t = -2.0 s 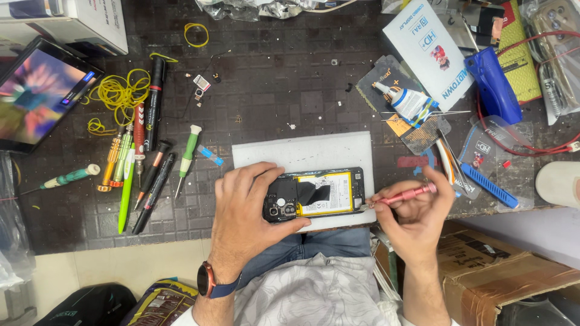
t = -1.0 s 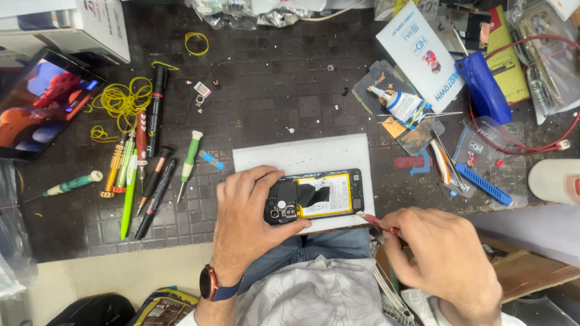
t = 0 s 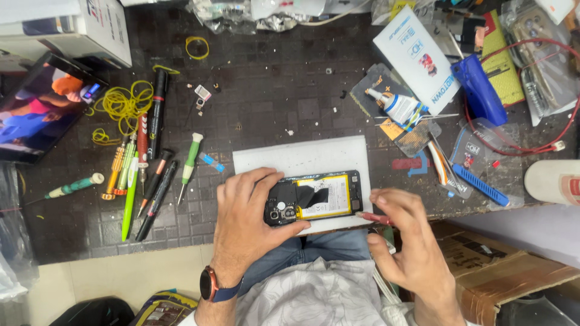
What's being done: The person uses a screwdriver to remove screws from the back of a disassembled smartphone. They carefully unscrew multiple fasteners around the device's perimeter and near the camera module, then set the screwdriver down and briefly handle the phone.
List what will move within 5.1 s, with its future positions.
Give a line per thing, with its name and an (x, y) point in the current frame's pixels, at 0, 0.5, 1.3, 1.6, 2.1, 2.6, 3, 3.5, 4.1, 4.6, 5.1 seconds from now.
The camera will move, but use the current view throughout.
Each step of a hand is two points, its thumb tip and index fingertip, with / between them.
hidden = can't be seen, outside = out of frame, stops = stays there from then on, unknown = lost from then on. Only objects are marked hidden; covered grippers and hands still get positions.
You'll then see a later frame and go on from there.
pink metal precision screwdriver: (379, 219) (363, 218) (362, 216) (362, 217) (370, 225) (403, 219) (396, 214) (381, 228) (379, 221) (376, 220) (377, 233)
right hand: (374, 233)/(385, 205) (353, 225)/(364, 208) (355, 223)/(364, 207) (359, 220)/(369, 201) (356, 223)/(381, 220) (383, 218)/(448, 210) (376, 215)/(434, 200) (371, 226)/(395, 223) (383, 224)/(386, 207) (381, 230)/(380, 222) (352, 240)/(385, 229)

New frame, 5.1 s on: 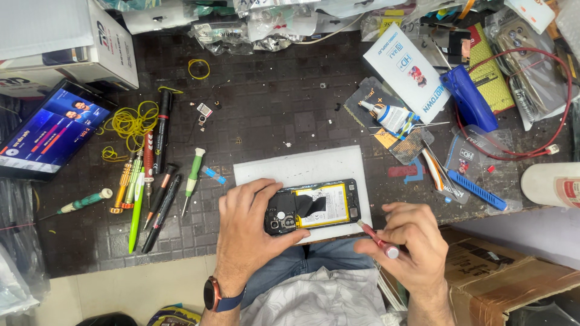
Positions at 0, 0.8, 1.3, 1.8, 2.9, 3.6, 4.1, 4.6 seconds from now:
pink metal precision screwdriver: (378, 241) (376, 229) (371, 227) (368, 224) (389, 218) (309, 166) (384, 168) (393, 180)
right hand: (354, 248)/(385, 237) (378, 238)/(378, 218) (371, 238)/(375, 218) (365, 230)/(370, 207) (382, 219)/(408, 197) (314, 174)/(317, 167) (384, 167)/(406, 153) (378, 180)/(411, 162)

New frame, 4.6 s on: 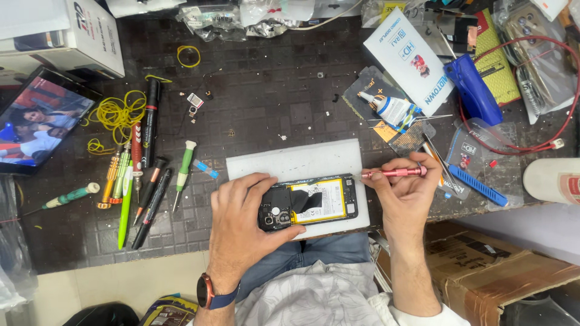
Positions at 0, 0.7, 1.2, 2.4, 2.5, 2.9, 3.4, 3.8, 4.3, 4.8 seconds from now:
pink metal precision screwdriver: (391, 173) (391, 176) (382, 191) (377, 178) (373, 179) (371, 171) (361, 178) (372, 166) (308, 133) (305, 132)
right hand: (376, 173)/(410, 155) (374, 177)/(409, 159) (362, 186)/(399, 187) (359, 169)/(373, 149) (380, 186)/(379, 154) (369, 174)/(393, 162) (354, 180)/(375, 173) (371, 167)/(395, 151) (318, 136)/(331, 129) (315, 138)/(326, 130)

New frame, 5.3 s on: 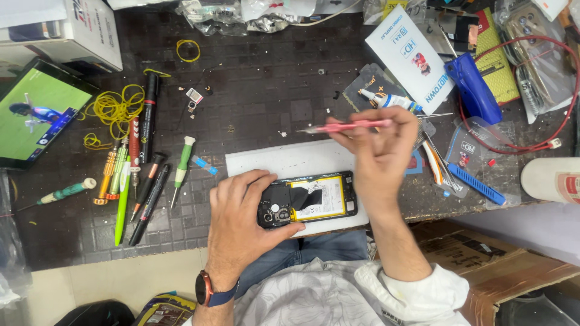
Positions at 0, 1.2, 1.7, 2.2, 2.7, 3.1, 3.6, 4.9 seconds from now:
pink metal precision screwdriver: (349, 126) (395, 177) (396, 181) (382, 196) (360, 188) (363, 187) stops
right hand: (358, 127)/(379, 113) (374, 183)/(431, 163) (374, 185)/(430, 162) (364, 192)/(409, 192) (354, 187)/(365, 180) (371, 187)/(373, 166) (366, 191)/(372, 175) (369, 192)/(380, 184)

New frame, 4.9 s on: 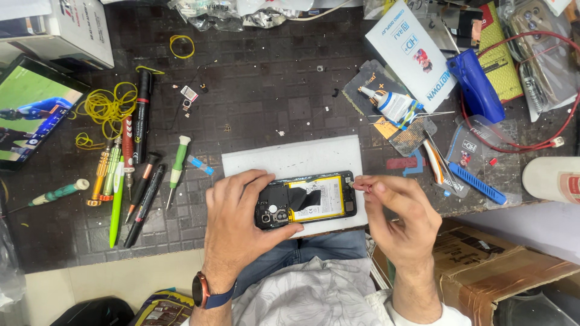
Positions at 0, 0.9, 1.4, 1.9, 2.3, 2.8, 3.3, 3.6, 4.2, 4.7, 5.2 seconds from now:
pink metal precision screwdriver: (366, 187) (391, 187) (383, 177) (329, 141) (332, 135) (339, 166) (332, 165) (333, 166) (332, 168) (332, 169) (323, 182)
left hand: (298, 230)/(269, 179) (299, 229)/(269, 178) (303, 226)/(276, 178) (310, 227)/(286, 178) (311, 230)/(285, 179) (308, 230)/(279, 175) (307, 228)/(280, 178) (307, 228)/(280, 178) (306, 227)/(285, 181) stops
right hand: (368, 191)/(380, 184) (382, 187)/(423, 188) (377, 175)/(418, 186) (333, 148)/(351, 153) (338, 143)/(352, 147) (337, 170)/(367, 143) (328, 170)/(355, 144) (328, 170)/(355, 145) (328, 173)/(357, 148) (329, 175)/(357, 149) (316, 186)/(328, 170)

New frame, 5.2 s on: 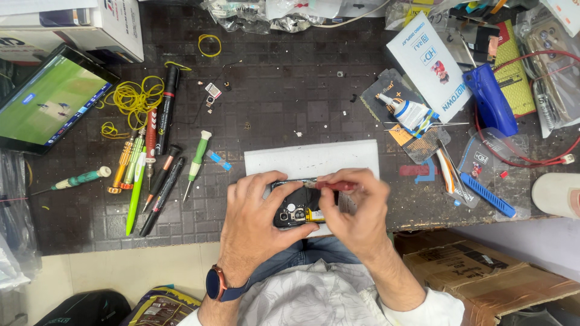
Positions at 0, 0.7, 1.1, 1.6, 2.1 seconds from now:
right hand: (326, 189)/(340, 173) (295, 208)/(301, 194) (296, 193)/(288, 165) (306, 199)/(281, 174) (299, 201)/(282, 175)

